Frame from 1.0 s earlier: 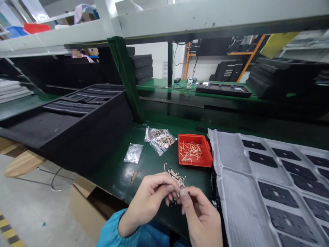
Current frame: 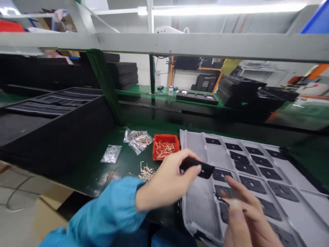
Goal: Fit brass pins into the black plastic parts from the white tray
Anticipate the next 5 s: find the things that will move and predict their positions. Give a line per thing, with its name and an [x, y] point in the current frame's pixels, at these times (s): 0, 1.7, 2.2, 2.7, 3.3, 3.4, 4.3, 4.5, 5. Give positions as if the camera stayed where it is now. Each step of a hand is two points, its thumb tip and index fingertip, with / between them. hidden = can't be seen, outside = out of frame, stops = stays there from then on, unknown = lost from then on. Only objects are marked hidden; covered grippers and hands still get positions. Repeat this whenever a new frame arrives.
black plastic plate: [198, 167] hidden [175, 200] [176, 204] [173, 196] [171, 194] [168, 194] [169, 199] [170, 211]

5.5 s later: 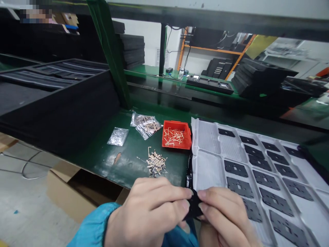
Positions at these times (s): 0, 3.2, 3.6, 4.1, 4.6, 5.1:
thin bent brass pin strip: hidden hidden [145, 155] [150, 176] [146, 180] [104, 139]
left hand: [178, 204]/[190, 216] [153, 142]/[155, 139] [142, 150]/[146, 155] [142, 168]/[152, 174] [139, 180]/[154, 176] [102, 133]/[124, 124]

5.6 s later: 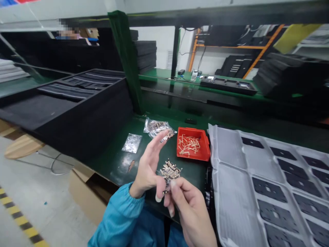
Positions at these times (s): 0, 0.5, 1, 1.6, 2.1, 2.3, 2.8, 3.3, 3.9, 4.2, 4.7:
black plastic plate: [269, 190] [262, 184] [250, 209] [198, 195] [194, 194] [194, 195] [197, 201] [196, 198] [201, 207] [199, 209] [204, 211]
thin bent brass pin strip: [167, 190] [270, 172] [263, 191] [208, 193] [203, 190] [203, 190] hidden hidden hidden hidden hidden
left hand: [161, 194]/[160, 133] [188, 185]/[184, 149] [228, 212]/[214, 180] [203, 198]/[207, 195] [198, 196]/[201, 198] [199, 196]/[202, 198] [193, 189]/[199, 199] [185, 183]/[192, 195] [189, 184]/[192, 200] [192, 187]/[191, 200] [196, 185]/[197, 202]
right hand: [173, 184]/[163, 196] [274, 192]/[274, 178] [268, 208]/[271, 195] [213, 202]/[212, 208] [206, 198]/[206, 203] [206, 198]/[206, 204] [203, 199]/[202, 202] [209, 200]/[222, 195] [214, 203]/[222, 198] [210, 208]/[220, 204] [213, 215]/[230, 220]

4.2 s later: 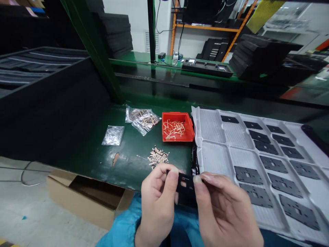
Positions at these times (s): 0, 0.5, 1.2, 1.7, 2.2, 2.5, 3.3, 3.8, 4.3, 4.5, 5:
black plastic plate: [186, 187] [190, 188] [192, 190] [187, 184] [183, 182] [182, 183] [183, 182] [183, 183] [186, 185] [185, 188] [197, 212]
left hand: [177, 168]/[178, 181] [180, 166]/[184, 181] [186, 169]/[193, 185] [179, 161]/[184, 179] [173, 163]/[181, 179] [172, 165]/[180, 179] [173, 170]/[179, 181] [177, 172]/[180, 181] [176, 173]/[181, 181] [177, 178]/[183, 184] [188, 210]/[199, 206]
right hand: [195, 184]/[204, 178] [198, 189]/[213, 190] [208, 186]/[223, 198] [199, 180]/[196, 189] [194, 178]/[192, 185] [193, 177]/[191, 185] [199, 173]/[189, 177] [193, 178]/[194, 177] [196, 181]/[202, 174] [194, 184]/[194, 180] [211, 211]/[212, 213]

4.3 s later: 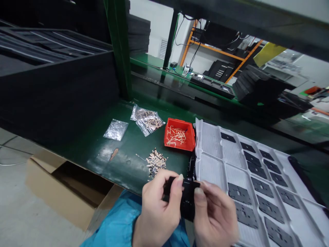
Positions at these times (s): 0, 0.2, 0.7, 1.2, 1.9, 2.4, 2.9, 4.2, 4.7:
black plastic plate: [185, 191] [185, 194] [199, 218] [199, 223] hidden hidden hidden hidden hidden
thin bent brass pin strip: hidden hidden hidden hidden hidden hidden [141, 162] [164, 180] [108, 136]
left hand: [178, 178]/[181, 186] [178, 183]/[184, 190] [191, 214]/[204, 211] [208, 240]/[219, 235] [184, 149]/[185, 161] [168, 119]/[167, 113] [143, 157]/[143, 163] [160, 188]/[162, 171] [105, 130]/[125, 126]
right hand: [194, 189]/[202, 184] [192, 192]/[194, 187] [212, 219]/[212, 221] [206, 219]/[202, 226] unknown

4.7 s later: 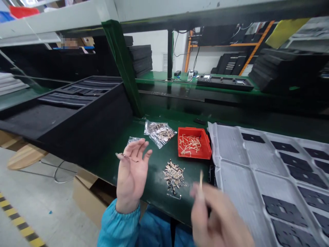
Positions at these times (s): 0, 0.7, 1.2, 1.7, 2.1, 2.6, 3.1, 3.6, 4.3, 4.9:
black plastic plate: [284, 211] [284, 211] [257, 215] [198, 194] [196, 196] [199, 203] [199, 205] [198, 205] [198, 204] [201, 207]
thin bent brass pin strip: [125, 156] [304, 195] [281, 216] [207, 188] [204, 188] [205, 193] hidden hidden hidden hidden
left hand: [122, 152]/[137, 145] [183, 215]/[186, 168] [230, 228]/[214, 173] [200, 194]/[204, 182] [199, 199]/[202, 188] [200, 203]/[204, 194] [196, 190]/[200, 198] [197, 189]/[192, 201] [195, 187]/[191, 201] [200, 194]/[195, 207]
right hand: [192, 191]/[190, 184] [292, 206]/[304, 211] [272, 214]/[293, 215] [211, 194]/[213, 201] [206, 196]/[210, 202] [209, 199]/[212, 208] [209, 205]/[210, 212] [204, 204]/[206, 211] [205, 210]/[204, 207] [214, 197]/[220, 185]

